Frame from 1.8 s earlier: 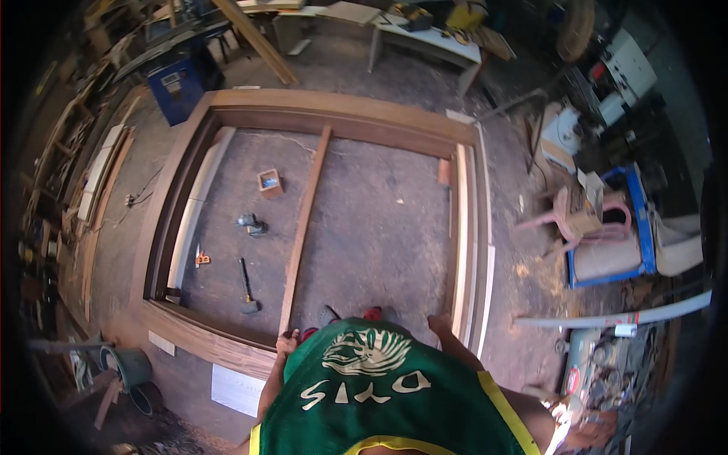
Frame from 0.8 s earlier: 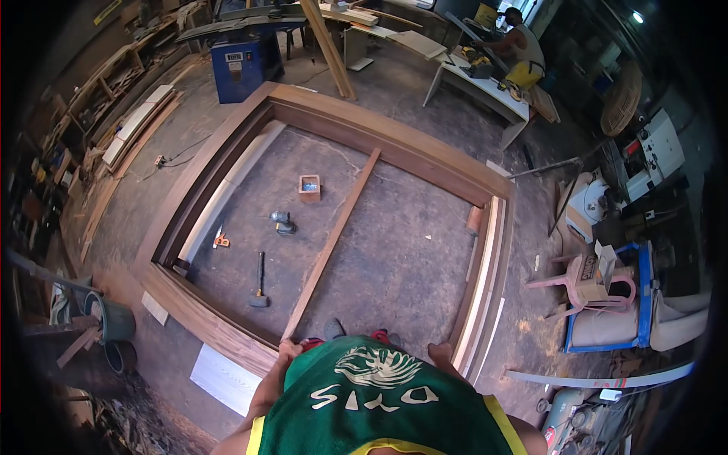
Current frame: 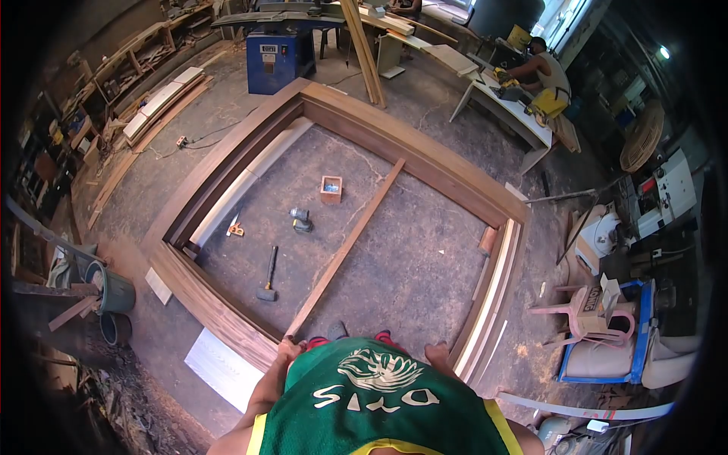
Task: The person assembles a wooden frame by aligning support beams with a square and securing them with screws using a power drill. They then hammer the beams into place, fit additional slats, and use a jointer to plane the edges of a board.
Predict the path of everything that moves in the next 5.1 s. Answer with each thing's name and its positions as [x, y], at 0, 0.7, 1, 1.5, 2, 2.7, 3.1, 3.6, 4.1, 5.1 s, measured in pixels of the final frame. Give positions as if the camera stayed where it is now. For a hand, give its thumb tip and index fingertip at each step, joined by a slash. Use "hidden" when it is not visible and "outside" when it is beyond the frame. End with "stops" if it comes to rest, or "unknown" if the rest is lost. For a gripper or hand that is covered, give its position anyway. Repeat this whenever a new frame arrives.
long pale wooden slat: [491, 297] [491, 297] [491, 297] [491, 297] [491, 297] [491, 297] [490, 287] [501, 269] [496, 202] [365, 157]
left hand: [307, 342]/[289, 337] [319, 344]/[304, 340] [352, 339]/[333, 333] [374, 323]/[356, 317] [378, 319]/[363, 316] [403, 359]/[398, 359] [425, 335]/[409, 337] [437, 326]/[421, 326] [396, 305]/[379, 309] [352, 165]/[338, 152]
right hand: [428, 345]/[438, 347] [436, 347]/[443, 346] [455, 335]/[459, 337] [500, 316]/[507, 317] [480, 322]/[491, 322] [487, 294]/[501, 296] [486, 299]/[496, 296] [492, 287]/[500, 288] [487, 239]/[500, 227] [396, 136]/[380, 131]

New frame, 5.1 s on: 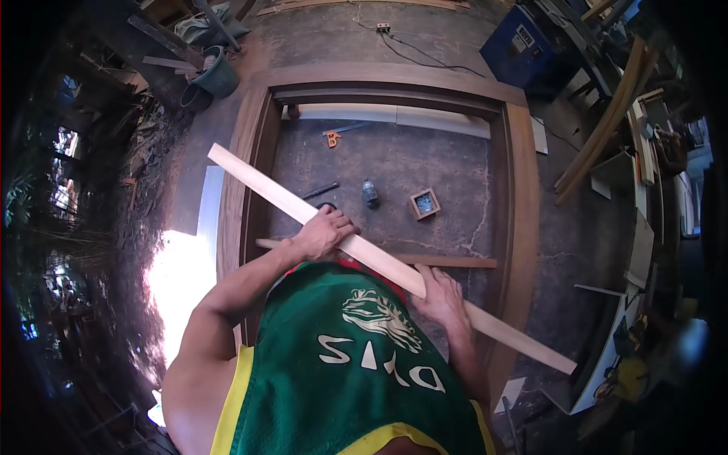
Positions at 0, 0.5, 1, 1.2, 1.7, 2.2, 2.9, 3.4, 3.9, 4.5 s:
long pale wooden slat: [382, 263] [397, 162] [374, 135] [364, 129] [333, 153] [354, 131] [369, 108] [391, 102] [393, 98] [442, 93]
left hand: [345, 259]/[355, 231] [345, 132]/[351, 118] [343, 87]/[348, 79] [329, 80]/[332, 73] [292, 97]/[294, 93] [316, 80]/[318, 77] [328, 89]/[325, 84] [327, 93]/[330, 96] [326, 95]/[329, 97] [298, 83]/[296, 85]
right hand: [421, 294]/[423, 267] [446, 158]/[444, 141] [417, 87]/[418, 82] [406, 69]/[404, 64] [373, 76]/[373, 74] [395, 80]/[396, 77] [403, 90]/[402, 88] [416, 97]/[423, 97] [414, 90]/[421, 94] [396, 135]/[404, 144]

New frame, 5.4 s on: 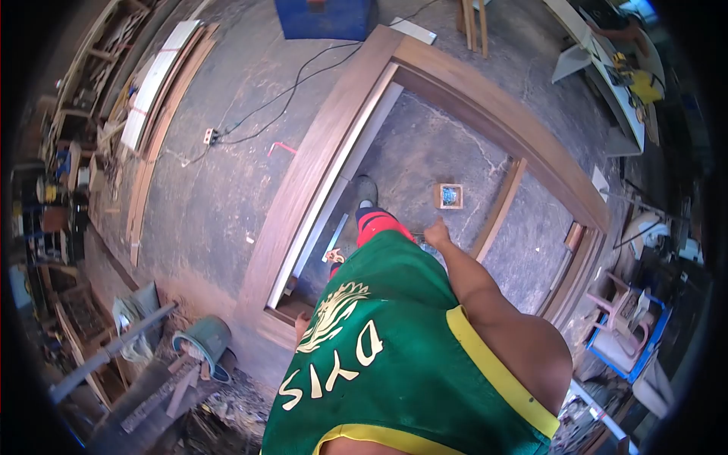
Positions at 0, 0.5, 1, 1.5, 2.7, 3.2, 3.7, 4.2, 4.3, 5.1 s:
left hand: [316, 314]/[302, 310] [268, 211]/[257, 210] [226, 209]/[219, 209] [182, 95]/[181, 94] [237, 15]/[241, 15] [244, 1]/[254, 1] [218, 21]/[224, 25] [108, 27]/[105, 33] [99, 36]/[99, 38] outside/[141, 1]
right hand: [427, 229]/[439, 217] [396, 157]/[409, 149] [417, 220]/[431, 215] [313, 197]/[337, 198] [289, 67]/[303, 78] [198, 93]/[199, 107] [160, 74]/[159, 85] [142, 76]/[142, 82] [144, 95]/[146, 104] [184, 54]/[193, 56]

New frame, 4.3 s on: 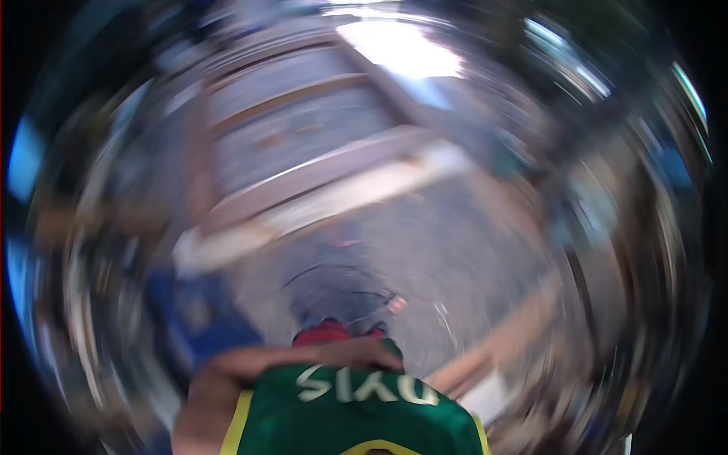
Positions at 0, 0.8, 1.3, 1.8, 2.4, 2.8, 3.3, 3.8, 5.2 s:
left hand: [388, 383]/[395, 386] [289, 421]/[288, 405] [288, 443]/[277, 436] outside outside outside outside outside unknown
right hand: [419, 346]/[424, 339] [328, 322]/[322, 313] [346, 306]/[339, 299] [336, 337]/[333, 330] [266, 441]/[265, 432] [232, 452]/[235, 441] [220, 450]/[220, 434] outside/[217, 442] outside/[212, 450]

